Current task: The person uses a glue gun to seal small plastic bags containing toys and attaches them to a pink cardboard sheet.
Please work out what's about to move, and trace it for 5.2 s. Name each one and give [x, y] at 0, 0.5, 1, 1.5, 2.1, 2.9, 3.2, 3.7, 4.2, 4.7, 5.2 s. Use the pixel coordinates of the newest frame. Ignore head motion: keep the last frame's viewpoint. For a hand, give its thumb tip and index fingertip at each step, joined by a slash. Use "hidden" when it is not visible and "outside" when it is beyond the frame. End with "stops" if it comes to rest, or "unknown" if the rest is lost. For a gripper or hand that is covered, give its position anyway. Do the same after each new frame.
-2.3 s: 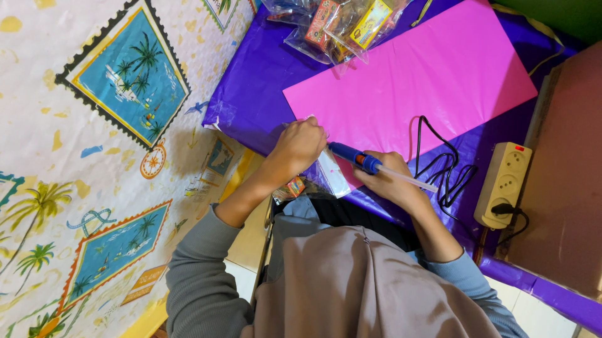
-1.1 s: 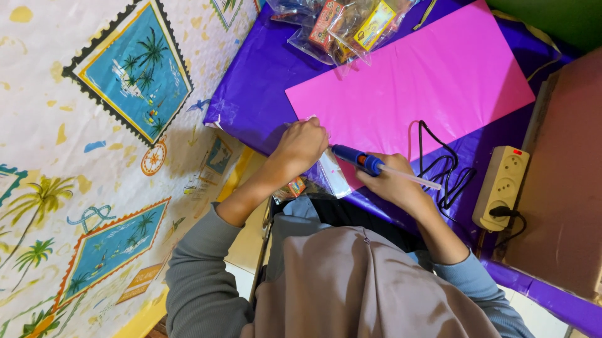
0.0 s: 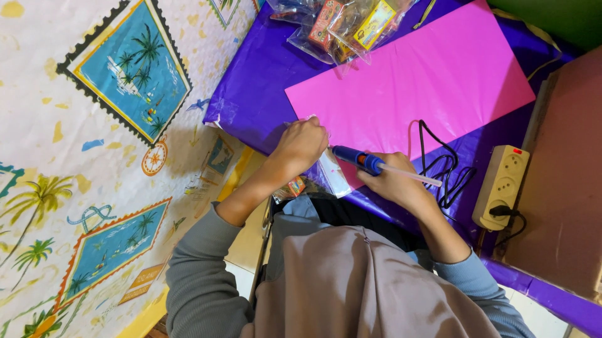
blue hot glue gun: [361, 160] [360, 156] [391, 153] [399, 158] [395, 161] [367, 172] [363, 169] [360, 170] [360, 171] [363, 174] [364, 168]
left hand: [326, 136]/[317, 142] [326, 137]/[317, 142] [325, 144]/[321, 144] [322, 150]/[321, 145] [332, 160]/[327, 152] [324, 144]/[325, 147] stops
right hand: [358, 174]/[369, 174] [355, 172]/[368, 172] [384, 174]/[391, 165] [390, 178]/[389, 175] [388, 177]/[389, 180] [363, 184]/[370, 180] [358, 181]/[368, 179] [356, 183]/[367, 181] [356, 184]/[367, 181] [358, 189]/[367, 183] [358, 182]/[369, 181]

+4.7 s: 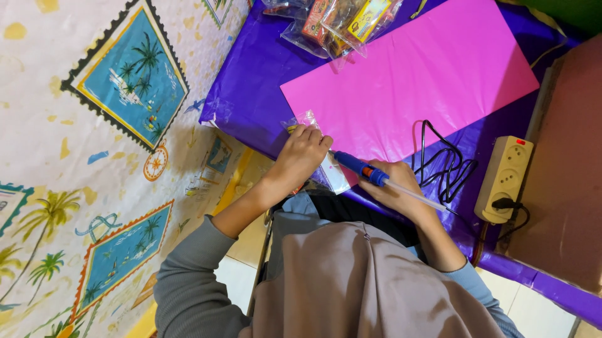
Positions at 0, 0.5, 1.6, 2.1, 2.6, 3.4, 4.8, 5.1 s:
blue hot glue gun: [363, 169] [365, 163] [396, 137] [400, 150] [407, 157] [409, 169] stops
left hand: [323, 140]/[323, 143] [324, 141]/[325, 143] [328, 151]/[329, 147] [335, 161]/[335, 146] [326, 164]/[332, 147] [323, 139]/[317, 124] [313, 130]/[315, 130] [310, 130]/[312, 128]
right hand: [359, 184]/[368, 177] [359, 178]/[370, 176] [395, 162]/[402, 141] [420, 170]/[413, 144] [422, 175]/[413, 141] [338, 170]/[332, 151] [332, 161]/[319, 135] [326, 153]/[320, 134]

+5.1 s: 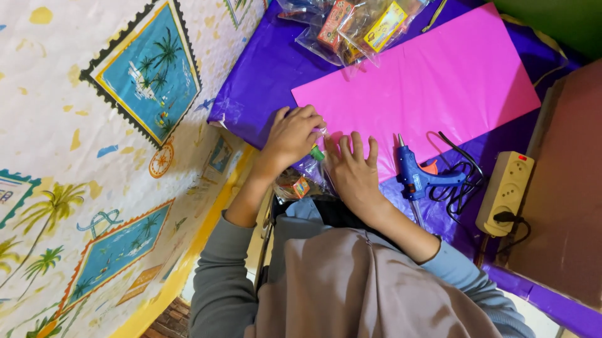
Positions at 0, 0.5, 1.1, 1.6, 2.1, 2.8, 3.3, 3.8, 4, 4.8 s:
clear bag of small assorted toys: [308, 169] [306, 167] [305, 167] [302, 166] [305, 170] [296, 175] [296, 175] [296, 175] [296, 175] hidden
left hand: [319, 134]/[320, 132] [316, 140]/[321, 129] [327, 137]/[327, 129] [323, 129]/[326, 126] [349, 120]/[359, 111] [555, 176]/[572, 166] outside [531, 222]/outside [529, 212]/outside [585, 192]/outside
right hand: [333, 158]/[329, 139] [334, 160]/[328, 138] [340, 164]/[329, 141] [342, 172]/[335, 143] [351, 175]/[345, 147] [527, 213]/[541, 188] outside outside outside outside

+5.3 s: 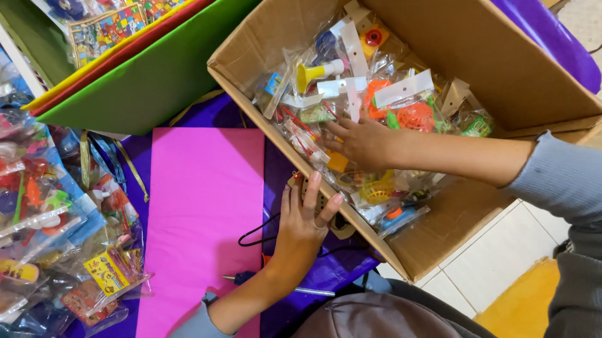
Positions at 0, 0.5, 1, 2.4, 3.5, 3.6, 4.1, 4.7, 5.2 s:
bagged orange toy racket: [412, 115] [392, 122] [358, 131] [340, 143] [340, 143] [340, 143] [340, 149] [342, 131] [342, 131]
bagged green card toy: [474, 128] [474, 128] [474, 128] [474, 128] [474, 128] [474, 128] [357, 180] [428, 145] [421, 148]
left hand: [319, 201]/[339, 198] [330, 202]/[336, 197] [329, 202]/[336, 201] [331, 203]/[337, 202] [328, 202]/[339, 203] [327, 202]/[340, 202] [321, 202]/[338, 201] [324, 201]/[339, 201] [328, 199]/[338, 202]
right hand: [349, 171]/[320, 140] [375, 198]/[365, 181] [388, 184]/[355, 162] [409, 168]/[410, 175] [403, 166]/[391, 153] [399, 157]/[393, 150] [363, 170]/[354, 159] [374, 200]/[363, 185] [384, 241]/[373, 220]

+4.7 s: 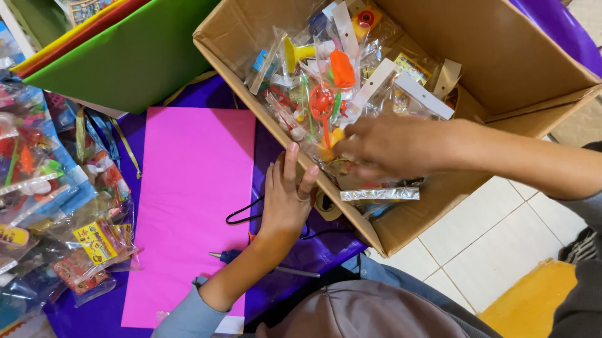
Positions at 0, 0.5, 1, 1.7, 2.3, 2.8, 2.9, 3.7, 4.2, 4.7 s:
bagged yellow toy trumpet: [303, 53] [303, 53] [303, 53] [303, 53] [303, 53] [300, 50] [297, 50] [317, 148] [278, 282] outside
bagged orange toy racket: [322, 103] [322, 103] [322, 103] [362, 82] [368, 128] [376, 133] stops
bagged green card toy: [406, 117] [398, 120] [398, 120] [421, 98] hidden hidden hidden hidden hidden hidden
bagged yellow toy basket pipe: hidden hidden [369, 140] [383, 157] [401, 154] stops
left hand: [308, 176]/[315, 169] [311, 173]/[313, 168] [308, 170]/[314, 167] [309, 174]/[314, 168] [300, 172]/[313, 169] [306, 172]/[314, 167] [305, 173]/[314, 166] [332, 203]/[322, 159] [214, 231]/[277, 194] outside/[228, 305]
right hand: [351, 169]/[344, 158] [358, 209]/[352, 192] [376, 120]/[336, 87] [387, 148]/[374, 138] [349, 120]/[353, 104] [315, 80]/[306, 68] [311, 83]/[305, 70] [340, 149]/[332, 150] [302, 323]/[313, 296] outside

